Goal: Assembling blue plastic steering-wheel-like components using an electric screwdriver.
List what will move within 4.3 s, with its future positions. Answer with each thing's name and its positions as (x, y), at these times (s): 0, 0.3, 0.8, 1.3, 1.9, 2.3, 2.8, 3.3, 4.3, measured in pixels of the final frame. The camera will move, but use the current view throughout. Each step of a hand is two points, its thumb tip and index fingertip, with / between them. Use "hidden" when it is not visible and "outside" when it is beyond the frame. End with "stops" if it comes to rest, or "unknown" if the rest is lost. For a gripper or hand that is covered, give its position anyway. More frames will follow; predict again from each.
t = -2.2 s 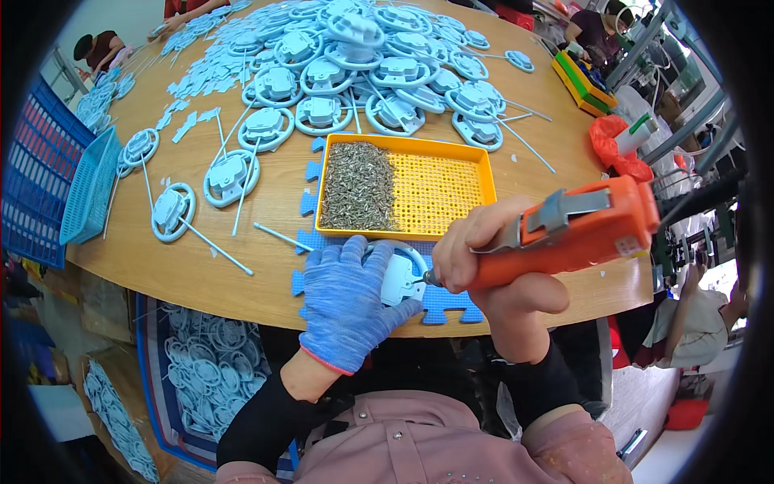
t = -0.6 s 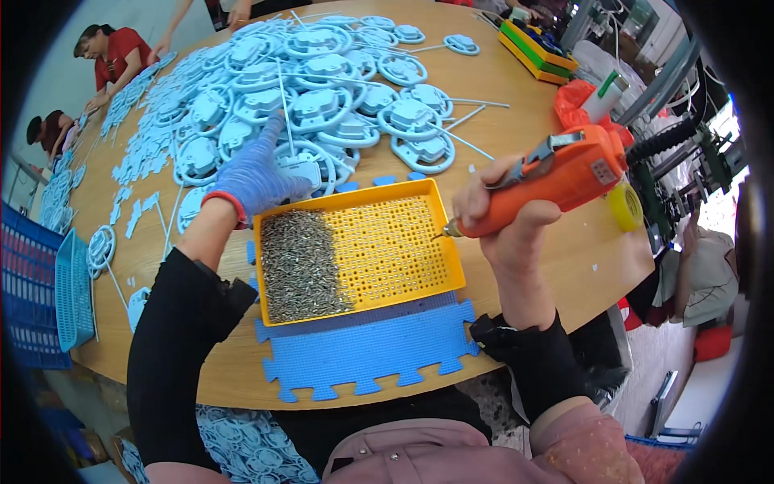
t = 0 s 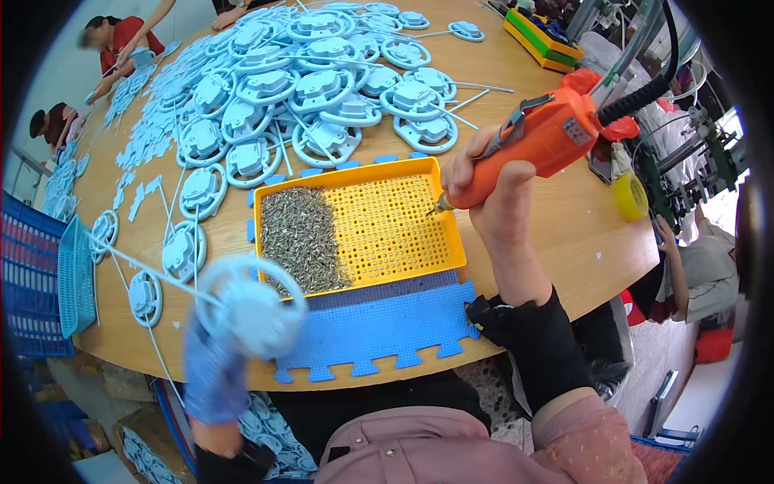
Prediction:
orange electric screwdriver: (526, 148) (558, 197) (395, 374) (379, 345) (527, 161) (523, 154) (532, 204) (293, 441) (543, 174)
blue plastic steering wheel: (252, 306) (333, 335) (336, 336) (336, 337) hidden hidden hidden hidden hidden
blue plastic steering wheel: (184, 250) (184, 250) (184, 250) (184, 250) (183, 252) (194, 278) (307, 350) (319, 338) hidden
left hand: (231, 311)/(221, 265) (316, 406)/(304, 372) (349, 361)/(318, 312) (352, 364)/(323, 321) (184, 287)/(170, 246) (199, 293)/(182, 236) (324, 364)/(279, 306) (343, 357)/(305, 301) (181, 361)/(137, 335)
right hand: (535, 179)/(472, 145) (632, 250)/(492, 161) (403, 471)/(326, 336) (402, 430)/(331, 324) (551, 191)/(480, 147) (539, 179)/(476, 148) (615, 257)/(470, 169) (278, 471)/(268, 404) (550, 205)/(485, 155)

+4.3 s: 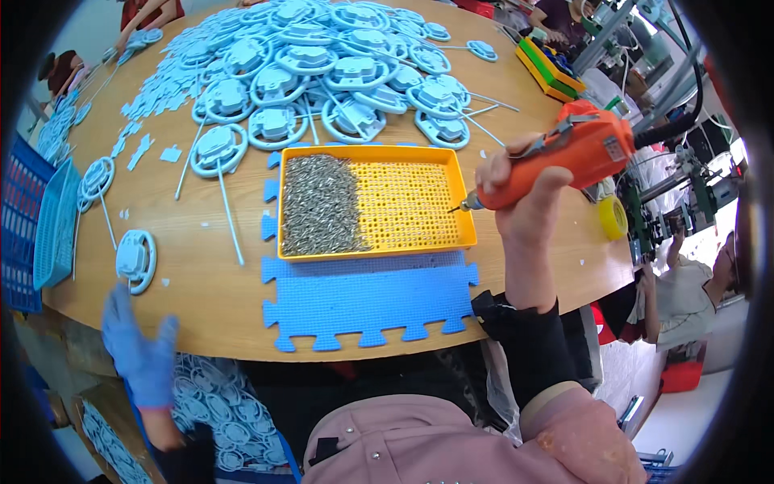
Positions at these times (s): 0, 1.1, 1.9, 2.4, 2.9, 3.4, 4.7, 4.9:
orange electric screwdriver: (560, 161) (537, 155) (500, 262) (468, 240) (562, 189) (573, 184) (548, 143) (544, 145)
blue plastic steering wheel: (135, 261) (362, 309) (360, 304) (360, 307) hidden hidden hidden hidden
blue plastic steering wheel: hidden hidden hidden hidden hidden (299, 16) (370, 317) (365, 319)
left hand: (163, 325)/(120, 288) (373, 329)/(372, 275) (383, 322)/(359, 273) (377, 318)/(359, 275) (217, 203)/(188, 146) (343, 58)/(326, 36) (362, 339)/(396, 326) (348, 344)/(377, 323)
right hand: (567, 180)/(513, 144) (535, 163)/(497, 143) (516, 344)/(409, 255) (479, 323)/(388, 254) (589, 232)/(508, 182) (594, 225)/(529, 181) (555, 161)/(505, 134) (550, 157)/(502, 133)

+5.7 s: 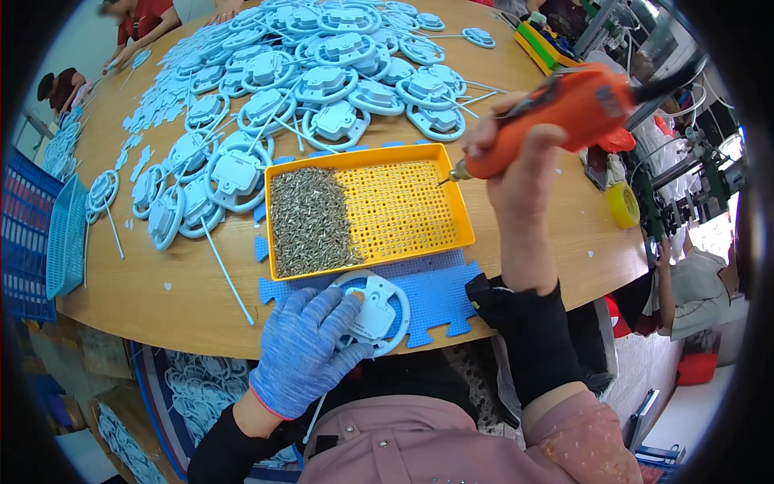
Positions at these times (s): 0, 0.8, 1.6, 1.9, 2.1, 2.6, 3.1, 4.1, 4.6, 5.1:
orange electric screwdriver: (550, 123) (477, 236) (542, 130) (536, 131) (529, 128) (531, 132) (512, 316) (561, 163) (528, 132) (520, 129)
blue plastic steering wheel: (166, 217) (166, 217) (162, 221) (166, 235) (242, 313) (341, 322) (352, 315) (222, 389) hidden hidden
blue plastic steering wheel: (201, 206) (201, 206) (201, 206) (201, 206) (201, 206) (201, 206) (201, 206) (201, 206) (205, 217) (265, 317)
left hand: (368, 350)/(353, 295) (402, 329)/(374, 292) (165, 250)/(156, 206) (152, 258)/(151, 213) (235, 350)/(234, 308) (372, 367)/(360, 324) (382, 339)/(350, 288) (244, 400)/(223, 374) (223, 239)/(196, 187) (286, 352)/(270, 287)
right hand: (565, 140)/(498, 104) (404, 334)/(381, 255) (556, 154)/(492, 118) (543, 147)/(491, 122) (534, 143)/(486, 125) (532, 146)/(486, 123) (542, 421)/(410, 286) (602, 195)/(505, 146) (543, 149)/(488, 123) (532, 146)/(478, 120)

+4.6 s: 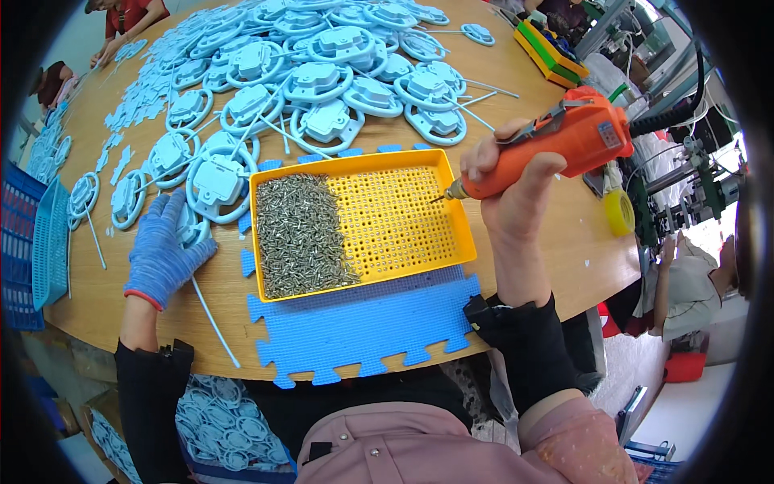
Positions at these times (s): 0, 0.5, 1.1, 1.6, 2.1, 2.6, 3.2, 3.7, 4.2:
orange electric screwdriver: (547, 148) (539, 144) (499, 354) (437, 363) (512, 291) (565, 181) (552, 141) (545, 138) (465, 345)
blue plastic steering wheel: (186, 226) (256, 344) (343, 346) (340, 346) (236, 416) hidden hidden hidden hidden
blue plastic steering wheel: (128, 200) (128, 200) (128, 200) (128, 200) (128, 200) (133, 191) (279, 345) (361, 334) (357, 338)
left hand: (207, 249)/(176, 192) (279, 374)/(260, 311) (372, 362)/(340, 291) (372, 357)/(354, 307) (263, 415)/(238, 370) (149, 197)/(132, 171) (299, 381)/(292, 327) (372, 375)/(346, 312) (377, 346)/(338, 280)
right hand: (566, 171)/(500, 132) (555, 167)/(490, 129) (536, 454)/(381, 319) (419, 480)/(343, 336) (596, 379)/(423, 264) (613, 234)/(515, 159) (575, 162)/(511, 121) (566, 160)/(498, 118) (533, 442)/(360, 301)

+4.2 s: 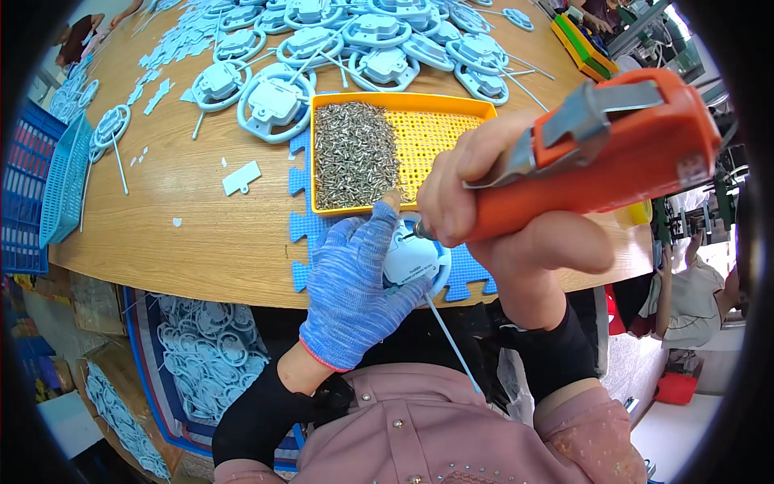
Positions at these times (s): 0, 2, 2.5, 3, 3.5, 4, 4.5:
orange electric screwdriver: (580, 163) (553, 208) (564, 179) (643, 156) (626, 112) (616, 106) (575, 83)
blue plastic steering wheel: hidden hidden hidden hidden hidden (358, 13) (319, 47)
left hand: (421, 277)/(396, 197) (232, 401)/(212, 381) (201, 326)/(183, 299) (162, 161)/(156, 134) (438, 39)/(440, 5) (377, 41)/(388, 24) (325, 66)/(334, 28)
right hand: (648, 250)/(468, 158) (598, 162)/(560, 167) (624, 236)/(514, 160) (668, 202)/(606, 146) (650, 147)/(594, 108) (636, 143)/(565, 92) (596, 106)/(527, 76)

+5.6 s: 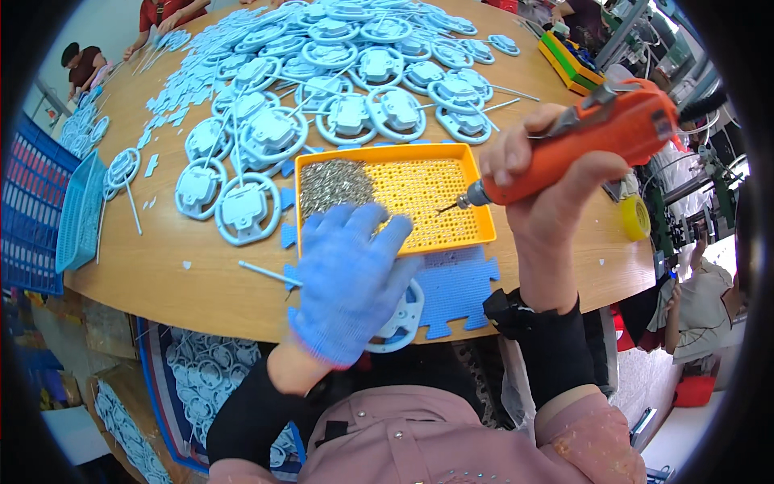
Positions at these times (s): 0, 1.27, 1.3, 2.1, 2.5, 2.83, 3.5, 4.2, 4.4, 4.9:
orange electric screwdriver: (574, 145) (584, 306) (586, 307) (541, 306) (535, 301) (560, 312) (568, 183) (549, 168) (545, 167) (544, 272)
blue plastic steering wheel: (387, 313) (373, 318) (374, 318) (384, 307) (384, 307) (379, 313) (380, 309) (388, 304) (391, 303) (394, 300)
left hand: (411, 271)/(402, 229) (395, 327)/(395, 305) (396, 327)/(396, 307) (404, 335)/(379, 283) (408, 334)/(385, 290) (406, 330)/(404, 310) (381, 343)/(374, 291) (393, 337)/(375, 283) (399, 335)/(380, 274) (412, 325)/(386, 273)
right hand: (633, 174)/(530, 117) (671, 372)/(537, 294) (671, 374)/(538, 297) (586, 387)/(450, 292) (585, 382)/(449, 289) (635, 372)/(495, 297) (580, 222)/(512, 163) (562, 200)/(496, 157) (562, 199)/(496, 156) (591, 362)/(472, 249)

